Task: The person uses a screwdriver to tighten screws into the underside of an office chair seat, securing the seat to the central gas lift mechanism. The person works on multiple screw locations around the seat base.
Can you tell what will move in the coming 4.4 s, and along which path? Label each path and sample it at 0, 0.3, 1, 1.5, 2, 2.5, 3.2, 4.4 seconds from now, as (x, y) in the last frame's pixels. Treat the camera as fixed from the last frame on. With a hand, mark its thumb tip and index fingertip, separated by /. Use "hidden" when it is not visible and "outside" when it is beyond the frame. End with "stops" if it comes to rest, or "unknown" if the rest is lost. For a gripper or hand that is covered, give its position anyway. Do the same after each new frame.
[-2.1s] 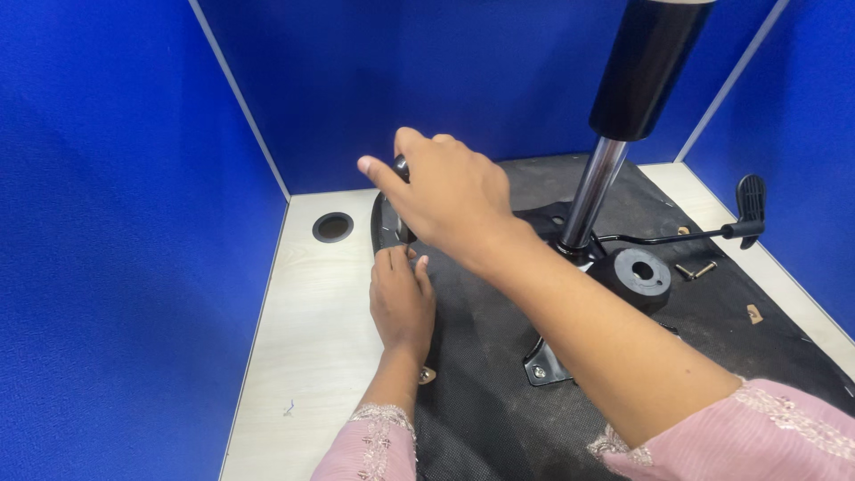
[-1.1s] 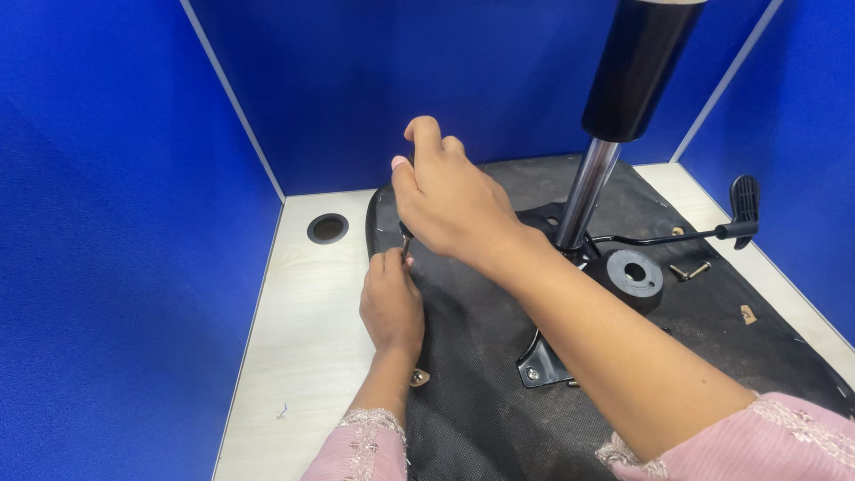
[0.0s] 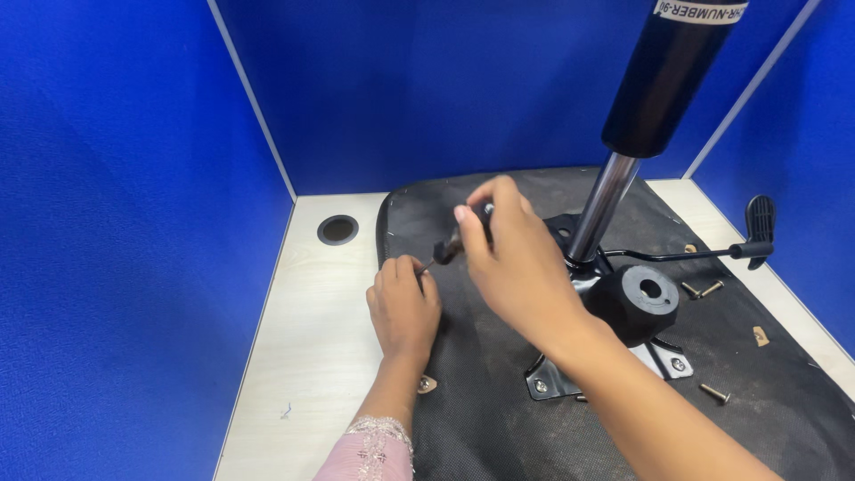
black-handled screwdriver: (453, 244) (476, 324) (607, 396) (811, 370) (786, 355) (808, 365) (816, 365) outside
left hand: (425, 272)/(419, 270) (434, 266)/(432, 267) (436, 273)/(413, 225) (455, 306)/(431, 258) (483, 368)/(442, 326) (487, 382)/(449, 338) (490, 401)/(459, 355) (507, 365)/(482, 328)
right hand: (457, 206)/(476, 200) (486, 361)/(488, 318) (589, 417)/(604, 400) (765, 395)/(772, 393) (754, 392)/(759, 388) (768, 395)/(774, 392) (780, 397)/(783, 393) outside

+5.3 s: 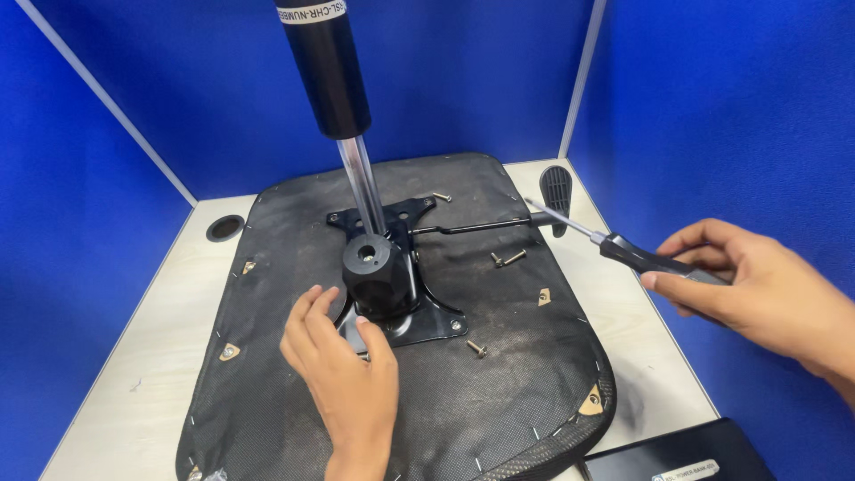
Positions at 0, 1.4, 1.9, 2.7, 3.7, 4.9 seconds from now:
black-handled screwdriver: (620, 250) (615, 289) (660, 281) (675, 268) (681, 300) (652, 300)
left hand: (362, 321)/(330, 291) (622, 410)/(609, 393) (620, 396)/(608, 384) (617, 402)/(606, 387) (622, 412)/(605, 389) (628, 406)/(609, 387)
right hand: (642, 283)/(656, 261) (586, 249)/(622, 212) (640, 235)/(680, 204) (671, 228)/(701, 189) (675, 266)/(696, 223) (674, 253)/(653, 196)

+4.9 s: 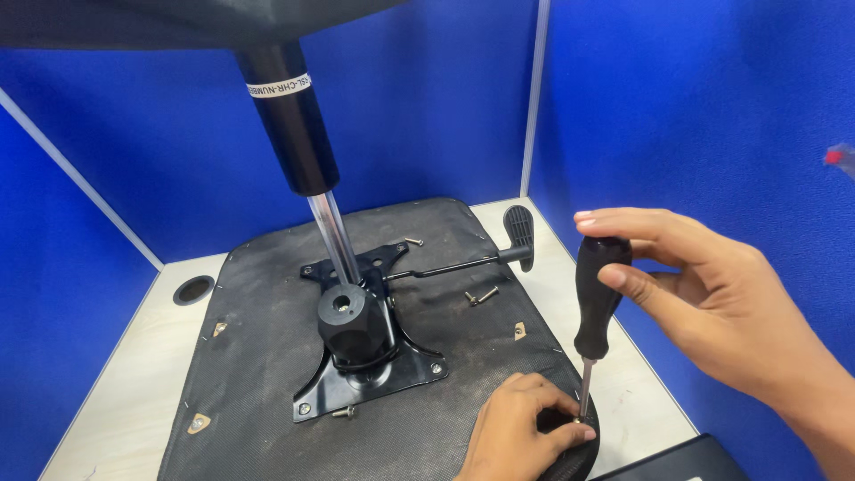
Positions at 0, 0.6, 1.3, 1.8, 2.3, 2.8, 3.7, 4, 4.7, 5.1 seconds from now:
black-handled screwdriver: (594, 327) (606, 322) (621, 337) (614, 333) (612, 329) (607, 323) (587, 315) (586, 321) (598, 315) (590, 324)
left hand: (592, 437)/(575, 418) (601, 468)/(573, 414) (589, 444)/(579, 424) (601, 463)/(579, 425) (598, 454)/(573, 425) (597, 457)/(573, 424) (598, 441)/(577, 419) stops
right hand: (611, 281)/(588, 228) (629, 269)/(610, 214) (632, 275)/(622, 226) (646, 269)/(616, 217) (643, 271)/(612, 217) (641, 264)/(609, 212) (615, 258)/(577, 213) (609, 263)/(571, 224) (597, 260)/(582, 214) (606, 253)/(573, 215)

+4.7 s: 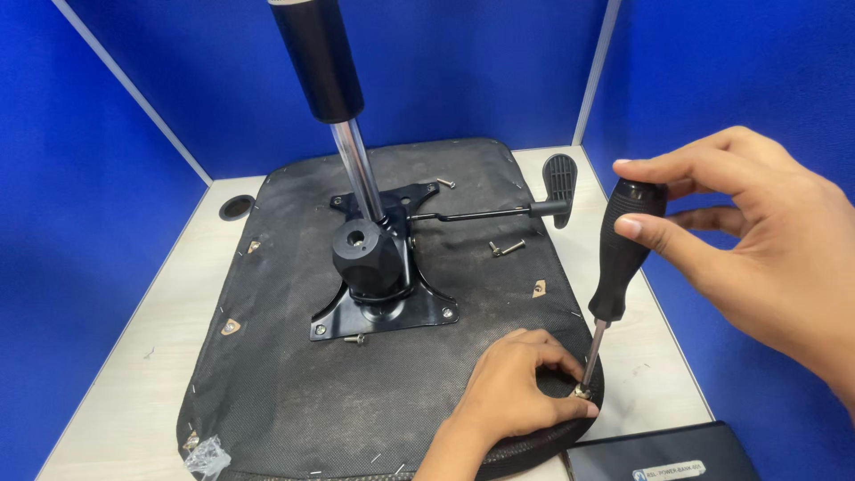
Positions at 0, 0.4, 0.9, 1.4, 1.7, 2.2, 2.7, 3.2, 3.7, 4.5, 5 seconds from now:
black-handled screwdriver: (613, 285) (600, 293) (615, 291) (605, 292) (608, 296) (609, 298) (605, 295) (601, 297) (609, 295) (599, 295) (605, 299)
left hand: (593, 416)/(574, 382) (594, 410)/(568, 384) (590, 412)/(568, 386) (591, 389)/(576, 380) (585, 388)/(575, 381) (584, 384)/(578, 379) (587, 396)/(571, 386) (589, 397)/(570, 385) (592, 403)/(571, 386) (594, 408)/(571, 384) (586, 397)/(569, 383)
right hand: (626, 224)/(620, 167) (637, 217)/(607, 167) (626, 215)/(631, 170) (622, 213)/(634, 182) (625, 221)/(624, 176) (628, 215)/(617, 192) (626, 224)/(612, 176) (620, 223)/(604, 178) (624, 220)/(622, 179) (626, 215)/(595, 182) (603, 227)/(604, 189)

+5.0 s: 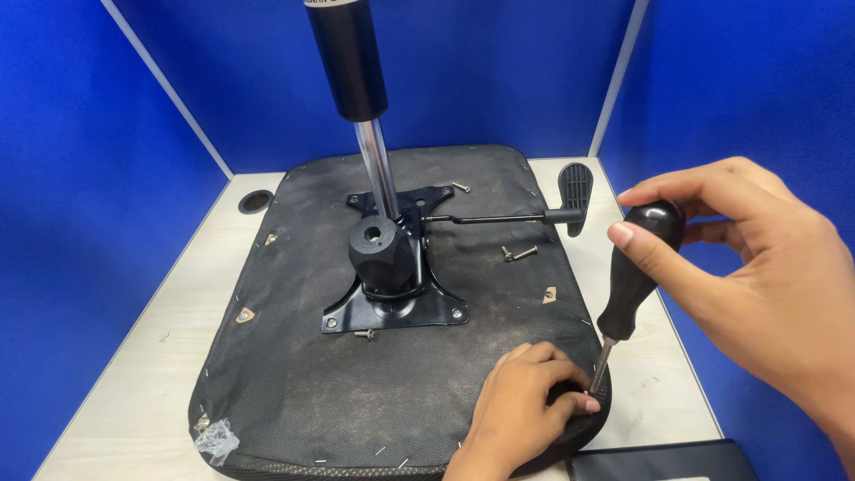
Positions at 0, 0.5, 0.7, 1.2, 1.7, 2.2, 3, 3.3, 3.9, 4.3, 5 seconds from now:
black-handled screwdriver: (625, 305) (626, 298) (625, 301) (622, 295) (619, 300) (631, 309) (624, 312) (628, 304) (641, 296) (629, 305) (616, 312)
left hand: (601, 406)/(583, 391) (609, 423)/(582, 390) (607, 415)/(581, 396) (604, 409)/(588, 390) (609, 418)/(584, 392) (600, 411)/(587, 394) (604, 421)/(574, 395) (593, 412)/(586, 394) (600, 414)/(585, 397) (598, 426)/(584, 396) (592, 412)/(594, 397)
right hand: (625, 233)/(627, 195) (643, 227)/(640, 186) (626, 236)/(626, 191) (636, 229)/(620, 186) (616, 240)/(618, 189) (614, 242)/(655, 209) (624, 239)/(601, 211) (665, 210)/(645, 219) (676, 206)/(645, 187) (628, 235)/(630, 201) (621, 243)/(620, 202)

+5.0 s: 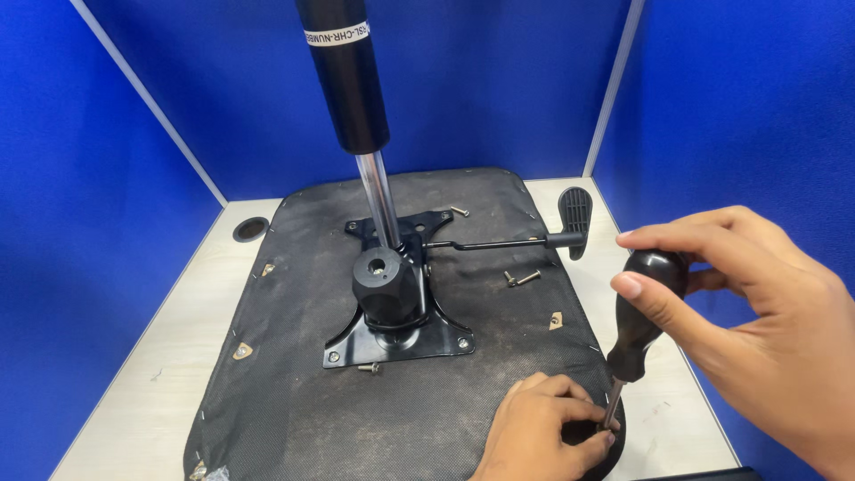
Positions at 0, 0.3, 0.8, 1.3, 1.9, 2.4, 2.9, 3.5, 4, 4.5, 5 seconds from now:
right hand: (634, 275)/(630, 234) (674, 274)/(650, 232) (659, 288)/(659, 238) (663, 280)/(649, 230) (667, 315)/(641, 253) (626, 316)/(619, 254) (620, 305)/(634, 253) (639, 293)/(644, 247) (642, 284)/(643, 231) (645, 282)/(636, 231) (629, 282)/(643, 238)

